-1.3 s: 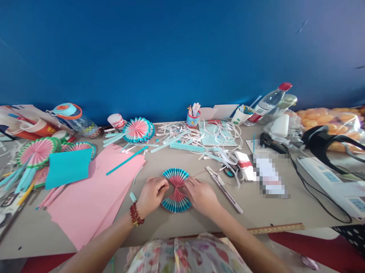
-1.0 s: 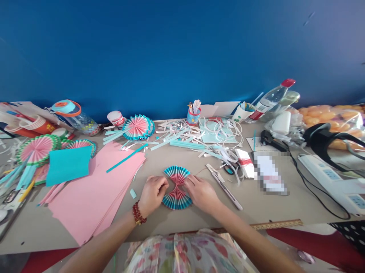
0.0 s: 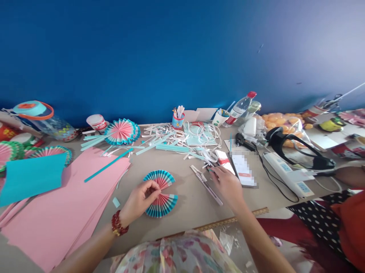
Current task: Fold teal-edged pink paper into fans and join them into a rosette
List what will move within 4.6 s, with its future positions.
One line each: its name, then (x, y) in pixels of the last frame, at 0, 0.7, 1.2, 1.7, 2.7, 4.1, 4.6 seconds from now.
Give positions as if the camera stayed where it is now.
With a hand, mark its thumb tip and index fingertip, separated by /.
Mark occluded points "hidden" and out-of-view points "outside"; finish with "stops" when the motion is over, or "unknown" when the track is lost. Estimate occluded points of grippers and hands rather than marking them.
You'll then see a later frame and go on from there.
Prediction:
teal-edged pink pleated paper fan: (160, 193) (157, 187) (156, 189) (155, 191) (156, 190) (156, 186) (157, 186)
black-handled scissors: (210, 166) (237, 184) (225, 141) (185, 149) (180, 167) (177, 191) (174, 189)
left hand: (160, 190)/(159, 193) (155, 178)/(153, 181) (157, 184)/(158, 184) (164, 164)/(167, 155) (162, 174)/(162, 174) (156, 178)/(155, 184) (156, 178)/(155, 184)
right hand: (211, 172)/(208, 171) (244, 177)/(242, 176) (239, 152)/(241, 142) (204, 153)/(201, 147) (182, 174)/(180, 171) (184, 194)/(185, 191) (179, 193)/(182, 190)

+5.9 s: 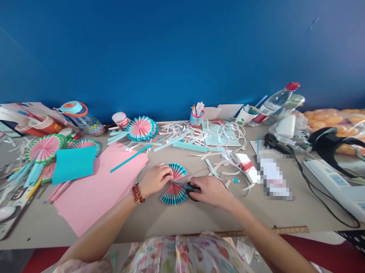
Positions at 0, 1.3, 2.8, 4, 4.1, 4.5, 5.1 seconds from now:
teal-edged pink pleated paper fan: (173, 183) (173, 182) (174, 183) (174, 182) (175, 183) (173, 183) (185, 218)
black-handled scissors: (188, 187) (188, 186) (205, 185) (230, 174) (229, 175) (233, 175) (233, 175)
left hand: (173, 175)/(171, 180) (172, 174)/(172, 179) (179, 155)/(177, 161) (174, 183)/(167, 186) (177, 182)/(169, 184) (170, 182)/(169, 186) (183, 217)/(182, 227)
right hand: (193, 191)/(196, 191) (190, 191)/(192, 188) (210, 192)/(213, 190) (231, 178)/(238, 181) (230, 177)/(235, 179) (196, 189)/(198, 193) (192, 205)/(188, 177)

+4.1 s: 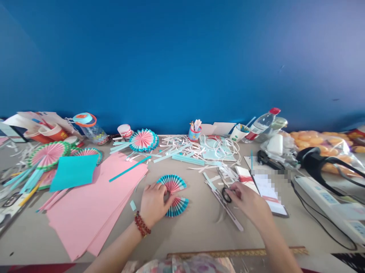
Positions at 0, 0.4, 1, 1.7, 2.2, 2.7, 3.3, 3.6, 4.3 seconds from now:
teal-edged pink pleated paper fan: (173, 195) (172, 195) (183, 228) (185, 203) (185, 191) (184, 175) (179, 158) stops
left hand: (175, 194)/(167, 196) (169, 193)/(167, 198) (181, 227)/(180, 237) (181, 215)/(179, 204) (184, 198)/(182, 187) (184, 172)/(184, 169) (176, 152)/(176, 153) (175, 152)/(173, 154) (176, 155)/(176, 152)
right hand: (227, 190)/(231, 193) (194, 201)/(196, 206) (190, 214)/(186, 187) (197, 211)/(199, 177) (198, 182)/(197, 165) (194, 167)/(194, 156) (196, 148)/(194, 136) (196, 152)/(192, 139) (196, 157)/(197, 150)

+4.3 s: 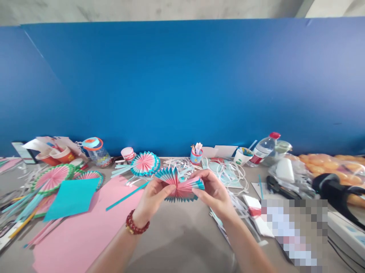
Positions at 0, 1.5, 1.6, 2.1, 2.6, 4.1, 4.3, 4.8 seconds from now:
teal-edged pink pleated paper fan: (179, 186) (189, 202) (189, 202) (186, 202) stops
left hand: (174, 185)/(175, 180) (179, 195)/(183, 181) (181, 195)/(185, 189) (186, 196)/(187, 200) (183, 196)/(186, 203) (178, 203)/(186, 199) (179, 204)/(187, 200) (179, 204)/(188, 202)
right hand: (194, 187)/(196, 180) (188, 194)/(189, 186) (189, 191)/(191, 187) (187, 184)/(191, 186) (190, 197)/(182, 194) (187, 197)/(185, 198) stops

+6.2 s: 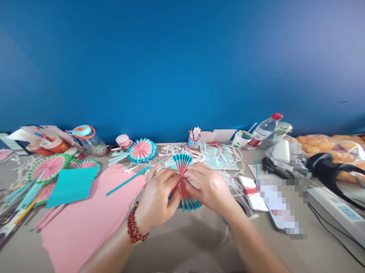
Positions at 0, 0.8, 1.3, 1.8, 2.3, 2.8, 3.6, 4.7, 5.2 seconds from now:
teal-edged pink pleated paper fan: (183, 181) (179, 180) (178, 177) (182, 182) (183, 185) (184, 188) (186, 193) (187, 196) (188, 199)
left hand: (178, 188)/(185, 183) (170, 180)/(178, 177) (169, 178)/(174, 172) (178, 181)/(185, 174) (179, 185)/(186, 181) (178, 185)/(185, 181) (180, 190)/(182, 189) (181, 194)/(186, 191) (182, 197)/(185, 197)
right hand: (186, 178)/(184, 182) (210, 172)/(207, 175) (226, 157)/(223, 157) (190, 184)/(189, 175) (190, 190)/(188, 177) (188, 189)/(188, 180) (193, 193)/(189, 193) (192, 190)/(196, 189) (195, 189)/(198, 185)

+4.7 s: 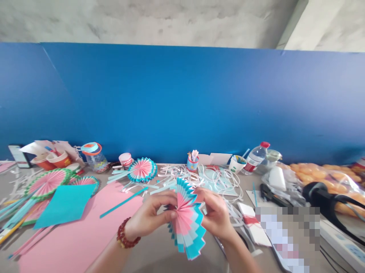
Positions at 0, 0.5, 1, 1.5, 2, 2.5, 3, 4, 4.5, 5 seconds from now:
teal-edged pink pleated paper fan: (184, 216) (185, 218) (185, 218) (183, 214) (183, 213) (182, 216) (180, 217) (179, 208) (167, 186) (174, 190)
left hand: (178, 214)/(183, 212) (179, 216)/(182, 217) (179, 218)/(182, 218) (177, 212)/(179, 213) (177, 211)/(176, 213) (178, 215)/(178, 215) (177, 216)/(178, 217) (175, 208)/(175, 208) (167, 185)/(168, 181) (173, 195)/(171, 191)
right hand: (188, 209)/(192, 209) (191, 208)/(194, 204) (194, 210)/(193, 202) (203, 208)/(203, 200) (207, 214)/(198, 211) (206, 213)/(199, 214) (203, 213)/(193, 214) (212, 192)/(204, 192) (183, 204)/(187, 171) (190, 193)/(190, 173)

